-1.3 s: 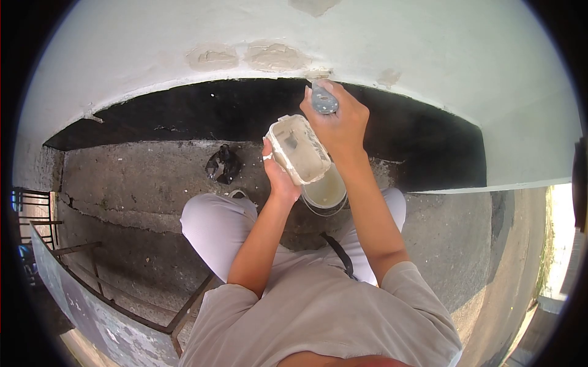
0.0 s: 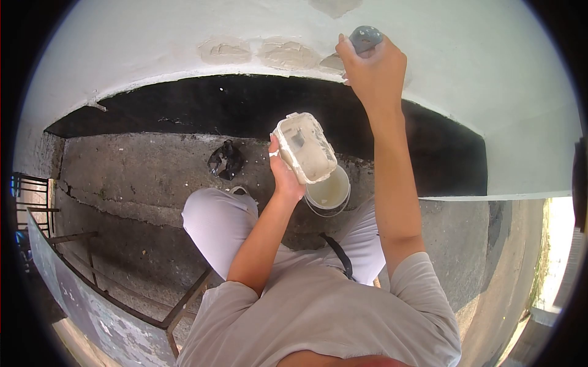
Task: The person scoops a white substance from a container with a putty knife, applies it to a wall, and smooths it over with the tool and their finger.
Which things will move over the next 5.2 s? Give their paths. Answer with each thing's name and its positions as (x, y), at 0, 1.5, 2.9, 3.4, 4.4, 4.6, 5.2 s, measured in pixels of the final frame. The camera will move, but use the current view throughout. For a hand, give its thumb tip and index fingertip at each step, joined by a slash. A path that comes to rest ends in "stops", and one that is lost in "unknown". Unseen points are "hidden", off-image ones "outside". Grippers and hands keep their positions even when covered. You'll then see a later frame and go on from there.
putty knife with gray handle: (354, 50) (351, 46) (355, 76) (340, 190) (336, 180) (324, 189) (345, 197)
left hand: (272, 135)/(297, 121) (273, 136)/(297, 123) (268, 141)/(294, 124) (252, 153)/(281, 123) (272, 153)/(294, 127) (273, 150)/(292, 123) (282, 146)/(290, 124)
right hand: (341, 41)/(353, 49) (342, 39)/(357, 50) (349, 74)/(362, 74) (348, 205)/(348, 188) (335, 195)/(346, 173) (330, 211)/(333, 186) (355, 216)/(351, 194)

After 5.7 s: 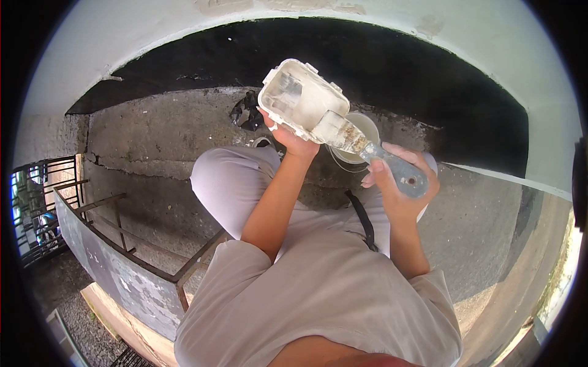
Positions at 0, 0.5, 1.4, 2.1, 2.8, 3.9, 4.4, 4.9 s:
white rectangular plastic putty container: (302, 101) (308, 106) (320, 110) (308, 103) (286, 105) (286, 102) (283, 98) (287, 95)
putty knife with gray handle: (369, 151) (354, 157) (359, 141) (391, 31) (316, 20) (308, 2) (405, 31) (372, 42)
left hand: (257, 108)/(281, 70) (258, 117)/(285, 72) (288, 121)/(301, 75) (263, 108)/(284, 74) (240, 117)/(256, 85) (240, 115)/(258, 81) (238, 110)/(258, 71) (241, 106)/(259, 70)
right hand: (370, 162)/(385, 147) (349, 173)/(365, 157) (379, 140)/(379, 143) (385, 30)/(395, 24) (284, 48)/(281, 40) (271, 26)/(269, 20) (402, 30)/(413, 30) (359, 45)/(374, 42)

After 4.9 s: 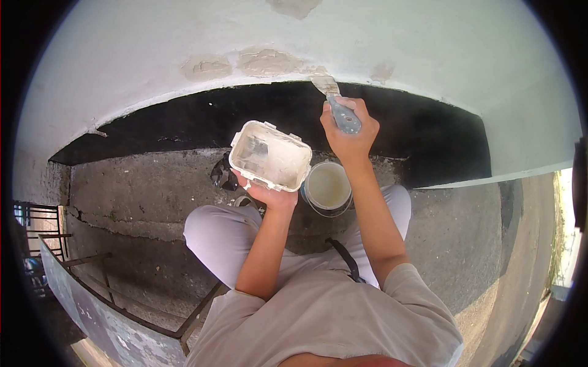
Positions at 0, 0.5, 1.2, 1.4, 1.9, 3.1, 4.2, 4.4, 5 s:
white rectangular plastic putty container: (270, 156) (261, 149) (266, 157) (264, 151) (267, 147) (282, 150) (249, 152) (238, 157) (227, 159)
putty knife with gray handle: (336, 102) (328, 66) (324, 98) (321, 90) (323, 99) (311, 80) (330, 85) (326, 86) (325, 106)
left hand: (233, 169)/(244, 135) (215, 160)/(235, 122) (239, 140)/(267, 133) (240, 135)/(265, 128) (245, 127)/(272, 125) (263, 129)/(286, 130) (225, 139)/(246, 129) (212, 149)/(233, 137) (204, 152)/(219, 138)
right hand: (325, 106)/(337, 101) (313, 65)/(331, 70) (312, 99)/(321, 101) (310, 88)/(318, 90) (312, 98)/(322, 100) (301, 76)/(308, 81) (324, 80)/(330, 87) (317, 83)/(324, 88) (318, 114)/(327, 109)

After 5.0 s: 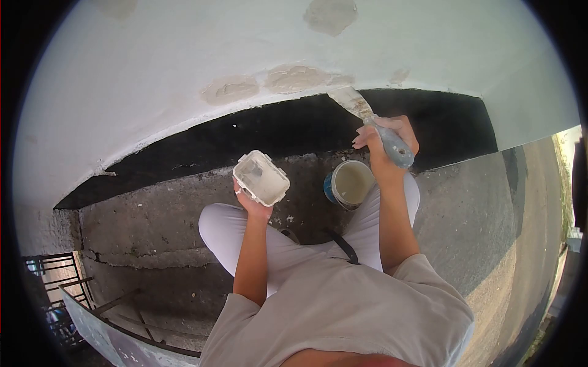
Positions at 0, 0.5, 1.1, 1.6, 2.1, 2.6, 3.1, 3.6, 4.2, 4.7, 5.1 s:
white rectangular plastic putty container: (261, 178) (274, 170) (278, 171) (275, 170) (269, 168) (287, 170) (295, 171) (296, 171) (276, 168) stops
putty knife with gray handle: (371, 121) (303, 199) (315, 212) (333, 191) (335, 205) (326, 191) (334, 189) (331, 198) (336, 183) (321, 191) (320, 196)
left hand: (236, 176)/(248, 159) (248, 164)/(268, 150) (248, 166)/(273, 150) (247, 167)/(266, 147) (240, 169)/(254, 146) (255, 160)/(284, 146) (265, 159)/(292, 147) (267, 161)/(294, 147) (247, 175)/(262, 147) (247, 179)/(267, 147) (245, 182)/(265, 148)
right hand: (367, 130)/(374, 124) (311, 211)/(303, 194) (332, 234)/(314, 219) (357, 191)/(345, 186) (358, 208)/(347, 202) (333, 197)/(332, 189) (344, 185)/(341, 184) (346, 190)/(339, 192) (358, 179)/(350, 180) (331, 186)/(327, 189) (335, 187)/(327, 192)

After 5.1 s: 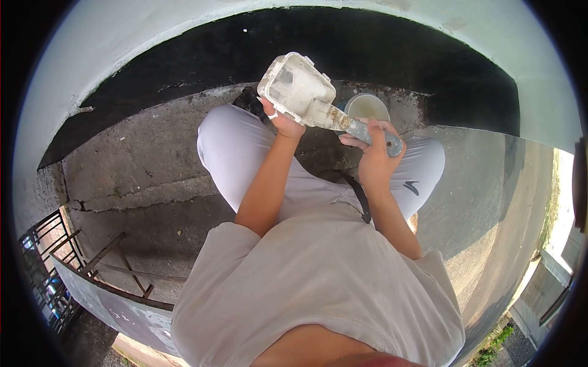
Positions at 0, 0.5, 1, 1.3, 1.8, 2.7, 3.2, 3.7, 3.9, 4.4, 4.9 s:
white rectangular plastic putty container: (296, 89) (294, 92) (303, 93) (300, 88) (306, 87) (312, 91) (314, 93) (314, 86) (305, 90) (298, 80) (292, 80)
putty knife with gray handle: (353, 127) (355, 128) (344, 121) (365, 112) (345, 139) (351, 118) (368, 111) (363, 121) (353, 121) (356, 107) (356, 117)
left hand: (255, 98)/(285, 60) (263, 115)/(279, 63) (278, 116)/(276, 69) (263, 102)/(280, 63) (268, 96)/(290, 62) (274, 90)/(301, 64) (276, 89)/(301, 68) (282, 106)/(309, 62) (279, 115)/(304, 64) (263, 100)/(280, 55) (249, 111)/(281, 52)
right hand: (374, 119)/(361, 123) (379, 124)/(368, 124) (376, 118)/(366, 118) (394, 120)/(385, 114) (341, 137)/(337, 128) (353, 120)/(353, 116) (377, 103)/(371, 103) (382, 120)/(375, 119) (372, 121)/(365, 119) (379, 109)/(373, 107) (367, 117)/(365, 114)

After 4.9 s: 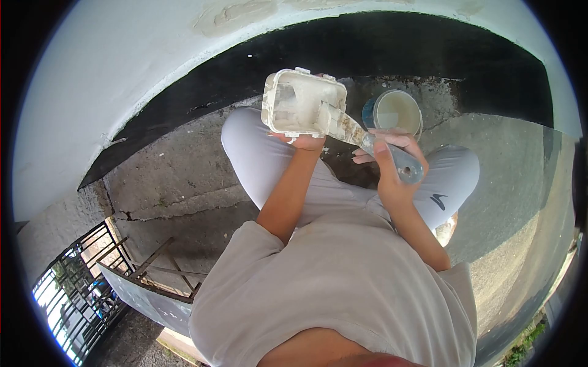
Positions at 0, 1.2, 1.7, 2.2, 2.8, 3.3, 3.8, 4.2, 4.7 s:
white rectangular plastic putty container: (304, 104) (299, 95) (305, 94) (313, 108) (315, 119) (308, 115) (309, 116) (313, 112) (320, 98)
putty knife with gray handle: (368, 142) (379, 128) (359, 142) (352, 138) (351, 145) (359, 145) (364, 143) (379, 131) (400, 116)
left hand: (266, 143)/(288, 74) (259, 121)/(275, 71) (261, 111)/(284, 69) (271, 133)/(292, 80) (291, 152)/(297, 93) (302, 150)/(281, 96) (310, 152)/(276, 101) (288, 140)/(290, 92) (283, 103)/(297, 78)
right hand: (379, 142)/(378, 137) (407, 129)/(401, 124) (368, 143)/(371, 138) (362, 135)/(362, 135) (369, 141)/(366, 138) (381, 144)/(377, 139) (388, 142)/(384, 141) (407, 135)/(404, 129) (444, 139)/(429, 122)

